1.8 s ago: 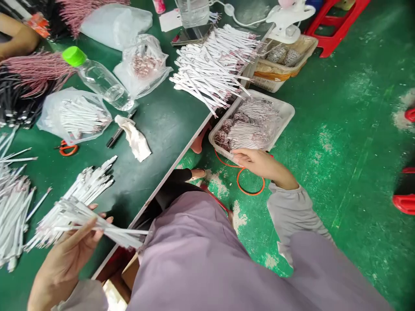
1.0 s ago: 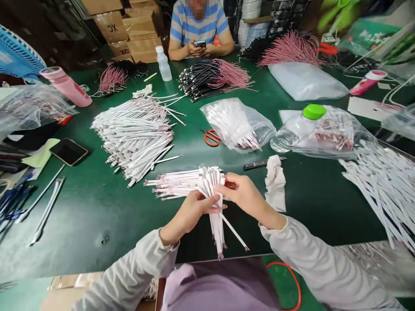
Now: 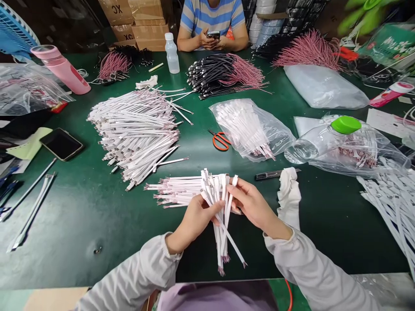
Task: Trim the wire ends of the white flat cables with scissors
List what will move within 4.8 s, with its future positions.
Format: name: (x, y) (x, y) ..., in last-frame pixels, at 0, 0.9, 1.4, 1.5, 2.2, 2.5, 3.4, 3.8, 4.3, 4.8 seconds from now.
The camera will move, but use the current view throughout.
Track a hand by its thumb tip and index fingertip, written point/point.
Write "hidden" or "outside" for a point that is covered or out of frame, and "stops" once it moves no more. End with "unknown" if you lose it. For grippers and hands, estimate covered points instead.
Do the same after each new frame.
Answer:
handful of white flat cables: (219, 216) (218, 221) (217, 222) (216, 222) (217, 223) (217, 225) (218, 230) (210, 225) (219, 224) (217, 225)
black utility knife: (270, 175) (270, 175) (270, 175) (270, 175) (270, 175) (270, 175) (270, 175) (280, 180) (296, 186) (252, 218)
small bunch of white flat cables: (229, 207) (246, 212) (250, 210) (251, 210) (254, 211) (252, 213) (262, 146) hidden hidden hidden
left hand: (228, 201)/(223, 203) (227, 198)/(223, 207) (228, 202)/(224, 211) (228, 202)/(224, 211) (230, 202)/(224, 209) (232, 204)/(226, 210) (234, 211)/(232, 211) (226, 201)/(227, 205) (230, 206)/(227, 206) (226, 204)/(228, 206)
right hand: (225, 186)/(227, 192) (223, 193)/(223, 198) (228, 196)/(231, 204) (230, 197)/(234, 205) (230, 197)/(232, 204) (236, 198)/(238, 207) (259, 145)/(261, 153) (251, 170)/(254, 173) (293, 191)/(295, 183) (246, 219)/(237, 199)

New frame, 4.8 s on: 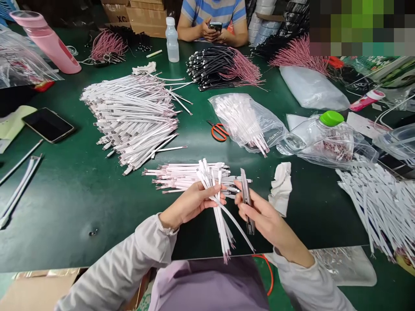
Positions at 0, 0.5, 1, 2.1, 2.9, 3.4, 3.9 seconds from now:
black utility knife: (247, 201) (231, 190) (231, 188) (280, 171) (242, 204) (269, 190) (311, 192)
single white flat cable: hidden hidden hidden (275, 209) (272, 224) stops
single white flat cable: hidden hidden hidden (262, 216) (231, 228) (258, 223) (260, 225)
left hand: (225, 186)/(226, 189) (219, 181)/(222, 190) (220, 184)/(219, 193) (221, 183)/(220, 184) (236, 207)/(225, 209) (235, 199)/(231, 196) (233, 196)/(223, 198)
right hand: (242, 200)/(234, 184) (241, 198)/(232, 181) (242, 196)/(233, 179) (262, 180)/(266, 190) (230, 208)/(229, 212) (261, 201)/(262, 205) (306, 200)/(302, 189)

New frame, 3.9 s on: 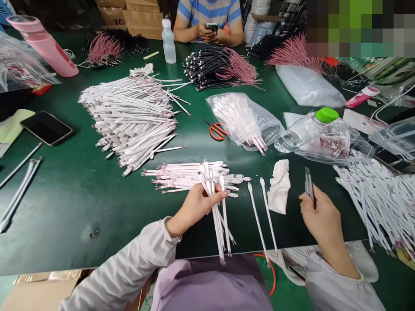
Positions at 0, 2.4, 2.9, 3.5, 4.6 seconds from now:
handful of white flat cables: (215, 207) (180, 298) (180, 295) (182, 289) (182, 286)
black utility knife: (309, 188) (316, 203) stops
white cloth rag: (279, 186) (344, 163) (361, 193) (272, 240) (206, 252)
clear bottle with green cap: (304, 132) (334, 128) (333, 155) (284, 215) (284, 215)
single white flat cable: (226, 216) (211, 238) (205, 234) (207, 232) (208, 239)
left hand: (232, 194)/(222, 197) (206, 285)/(207, 281) (205, 276)/(206, 271) (203, 269)/(208, 266) (198, 268)/(204, 281)
right hand: (304, 197)/(300, 186) (352, 122)/(351, 130) (365, 139)/(363, 134) (274, 190)/(270, 178) (197, 252)/(206, 257)

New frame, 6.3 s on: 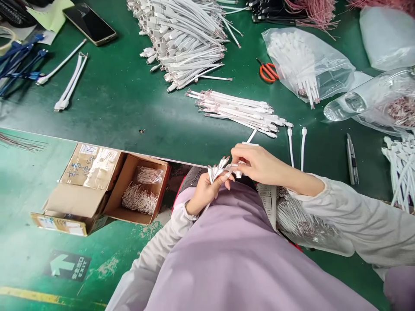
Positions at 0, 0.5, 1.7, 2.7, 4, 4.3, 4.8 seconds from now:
handful of white flat cables: (211, 183) (211, 184) (205, 188) (277, 135) (289, 120) stops
white cloth rag: (236, 168) (236, 167) (352, 118) (374, 154) stops
single white flat cable: (243, 151) (244, 153) (258, 163) (314, 147) hidden hidden hidden
left hand: (228, 175)/(230, 186) (230, 175)/(229, 184) (231, 183)/(232, 188) (305, 123)/(294, 126) (306, 99)/(298, 108) (306, 102)/(297, 109) (309, 105)/(295, 115)
right hand: (231, 166)/(239, 168) (232, 165)/(241, 167) (355, 108)/(348, 110) (314, 113)/(307, 121) (297, 95)/(293, 107) (297, 96)/(293, 108) (307, 89)/(291, 108)

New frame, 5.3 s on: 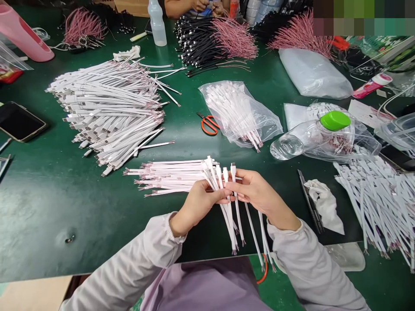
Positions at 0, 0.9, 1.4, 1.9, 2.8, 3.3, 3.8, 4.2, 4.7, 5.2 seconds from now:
handful of white flat cables: (225, 204) (223, 206) (220, 207) (227, 213) (227, 209) (227, 206) (227, 207) (227, 208) (227, 214) (224, 216)
small bunch of white flat cables: (237, 203) (234, 199) (244, 201) (246, 201) (244, 202) (243, 201) (244, 203) (247, 201) (261, 219) (261, 219)
single white flat cable: hidden hidden hidden hidden hidden hidden hidden (234, 223) (232, 235) (269, 222)
left hand: (241, 194)/(233, 187) (241, 191)/(235, 193) (241, 190)/(234, 197) (235, 187)/(231, 195) (230, 183)/(228, 188) (229, 183)/(230, 187) (232, 184)/(230, 190) (232, 182)/(231, 190) (232, 184)/(232, 191) (245, 200)/(239, 202)
right hand: (225, 181)/(224, 182) (224, 181)/(228, 184) (230, 173)/(229, 177) (232, 173)/(227, 183) (228, 180)/(218, 180) (227, 179)/(217, 181) (228, 181)/(222, 184) (239, 168)/(231, 174) (262, 194)/(259, 175) (288, 182)/(278, 195)

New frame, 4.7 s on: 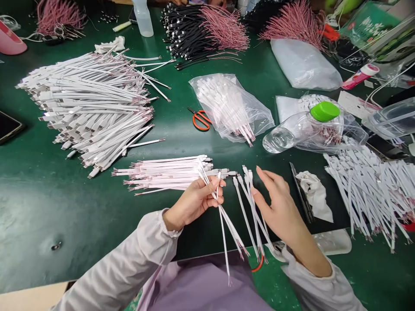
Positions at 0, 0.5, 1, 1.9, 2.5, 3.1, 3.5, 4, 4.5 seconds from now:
handful of white flat cables: (220, 210) (218, 212) (210, 215) (213, 203) (217, 204) (259, 208) stops
thick bundle of white flat cables: (165, 174) (165, 174) (165, 174) (165, 174) (165, 174) (172, 178) (162, 165) (217, 155) (223, 142)
single white flat cable: (224, 232) (260, 217) (359, 202) hidden hidden hidden hidden hidden hidden
left hand: (223, 180)/(224, 187) (236, 196)/(232, 197) (236, 198)/(231, 201) (221, 185)/(224, 190) (226, 192)/(231, 198) (177, 181)/(180, 170) (182, 164)/(186, 169) (71, 247)/(101, 222) (175, 207)/(188, 208)
right hand: (254, 188)/(251, 170) (278, 175)/(269, 189) (326, 160)/(318, 157) (212, 174)/(215, 180) (209, 177)/(213, 182) (253, 174)/(257, 173) (191, 168)/(178, 147) (203, 136)/(203, 131) (216, 121)/(215, 125)

